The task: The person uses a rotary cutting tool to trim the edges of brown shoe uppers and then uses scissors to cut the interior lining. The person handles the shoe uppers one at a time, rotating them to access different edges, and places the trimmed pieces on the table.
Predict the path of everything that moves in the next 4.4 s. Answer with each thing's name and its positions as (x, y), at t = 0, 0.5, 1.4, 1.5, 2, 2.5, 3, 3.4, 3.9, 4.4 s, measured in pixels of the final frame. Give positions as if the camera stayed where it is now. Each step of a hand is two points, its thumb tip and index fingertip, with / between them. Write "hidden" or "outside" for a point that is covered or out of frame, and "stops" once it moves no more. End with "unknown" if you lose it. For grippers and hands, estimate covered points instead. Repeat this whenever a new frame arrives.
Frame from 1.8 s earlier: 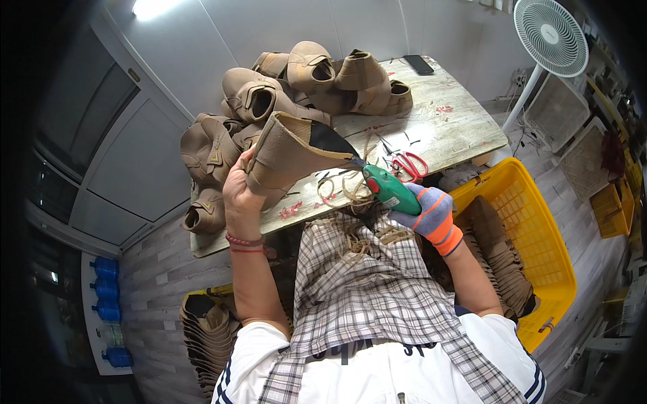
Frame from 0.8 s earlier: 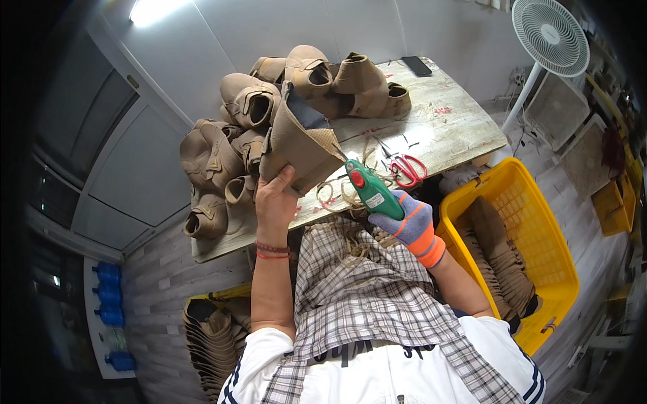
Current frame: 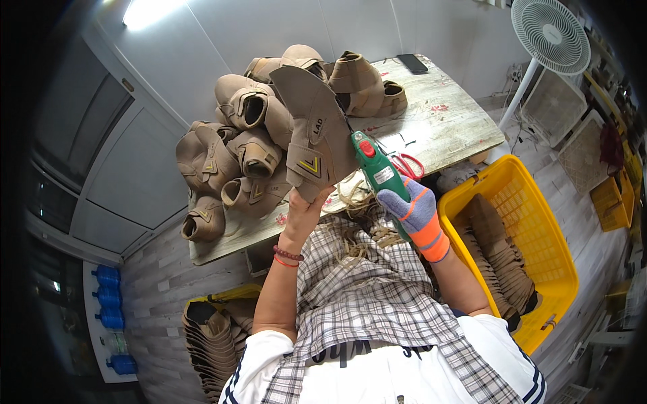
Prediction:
brown shoe upper: (315, 136) (332, 154) (344, 198) (350, 187) (374, 191) (386, 226) (317, 277) (319, 278) (319, 272) (324, 275)
green electric cutting tool: (380, 172) (407, 157) (432, 138) stops
red-handled scissors: (404, 165) (404, 165) (392, 163) (393, 164) (431, 173) (469, 228) (347, 250) (339, 253) stops
left hand: (333, 192)/(329, 183) (330, 213)/(327, 203) (335, 218)/(333, 211) (337, 205)/(338, 195) (351, 198)/(358, 185) (369, 219)/(377, 211) (271, 284)/(285, 282) (292, 285)/(293, 277) (298, 271)/(298, 264) (297, 276)/(303, 265)
right hand: (377, 195)/(379, 187) (407, 168)/(401, 172) (398, 172)/(409, 164) (399, 170)/(407, 163) (429, 177)/(434, 176) (466, 235)/(463, 237) (369, 254)/(365, 239) (365, 257)/(357, 241) (368, 257)/(365, 241) (364, 255)/(358, 241)

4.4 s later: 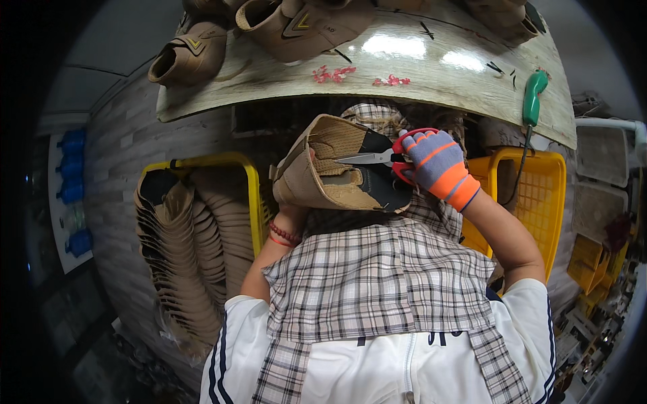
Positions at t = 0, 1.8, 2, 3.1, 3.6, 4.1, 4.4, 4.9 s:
brown shoe upper: (336, 167) (331, 179) (334, 182) (325, 176) (322, 178) (327, 181) (324, 185) (325, 186)
red-handled scissors: (389, 158) (392, 197) (383, 200) (365, 181) (351, 181) (377, 173) (357, 186) (360, 189)
left hand: (300, 158)/(310, 145) (297, 197)/(292, 180) (305, 199)/(296, 182) (297, 200)/(301, 190) (296, 200)/(299, 192) (299, 203)/(303, 191) stops
right hand: (405, 167)/(407, 147) (397, 220)/(412, 195) (393, 219)/(402, 194) (383, 188)/(384, 170) (369, 189)/(373, 173) (383, 206)/(403, 171) (366, 223)/(387, 183) (365, 220)/(394, 193)

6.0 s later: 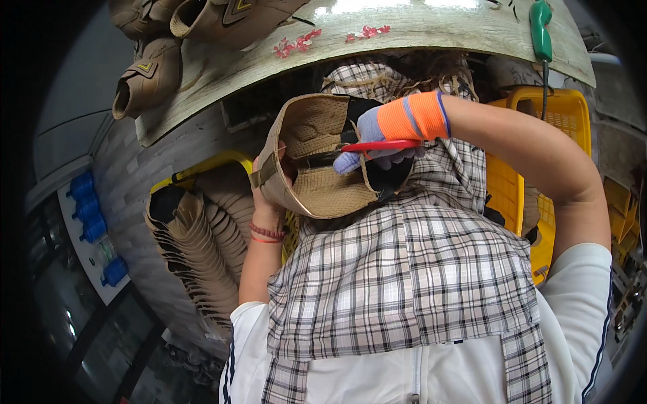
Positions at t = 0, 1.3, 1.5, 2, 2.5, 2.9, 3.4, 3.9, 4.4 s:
brown shoe upper: (326, 157) (343, 150) (338, 148) (387, 88) outside stops
red-handled scissors: (352, 148) (381, 138) (375, 137) (451, 146) (449, 125) (446, 122) (448, 130) (398, 123) (384, 121)
brown shoe upper: hidden hidden hidden outside outside outside outside (321, 149) (317, 147)
left hand: (270, 151)/(276, 140) (288, 139)/(303, 123) (279, 137)/(295, 123) (346, 92)/(369, 40) outside outside (93, 62)/(102, 38) (265, 143)/(273, 143) (270, 135)/(276, 137)
right hand: (359, 162)/(388, 168) (386, 148)/(415, 164) (391, 159)/(408, 155) (445, 152)/(431, 163) (463, 137)/(426, 155) (462, 126)/(423, 151) (455, 138)/(426, 145) (417, 136)/(417, 112) (403, 134)/(402, 113)

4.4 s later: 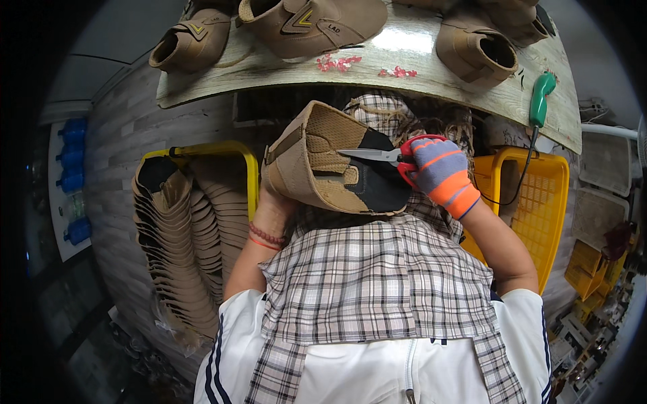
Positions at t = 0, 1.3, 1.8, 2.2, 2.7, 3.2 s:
red-handled scissors: (394, 156) (394, 150) (388, 160) (386, 158) (388, 160) (369, 180)
brown shoe upper: (332, 164) (333, 159) (330, 159) (330, 158) (329, 162) (320, 176)
left hand: (292, 140)/(295, 144) (291, 152)/(297, 140) (287, 151)/(293, 141) (288, 152)/(292, 140) (286, 149)/(292, 141) (282, 195)/(288, 188)
right hand: (408, 170)/(412, 152) (404, 167)/(411, 150) (401, 176)/(405, 155) (398, 170)/(410, 154) (383, 169)/(400, 171) (384, 190)/(386, 172)

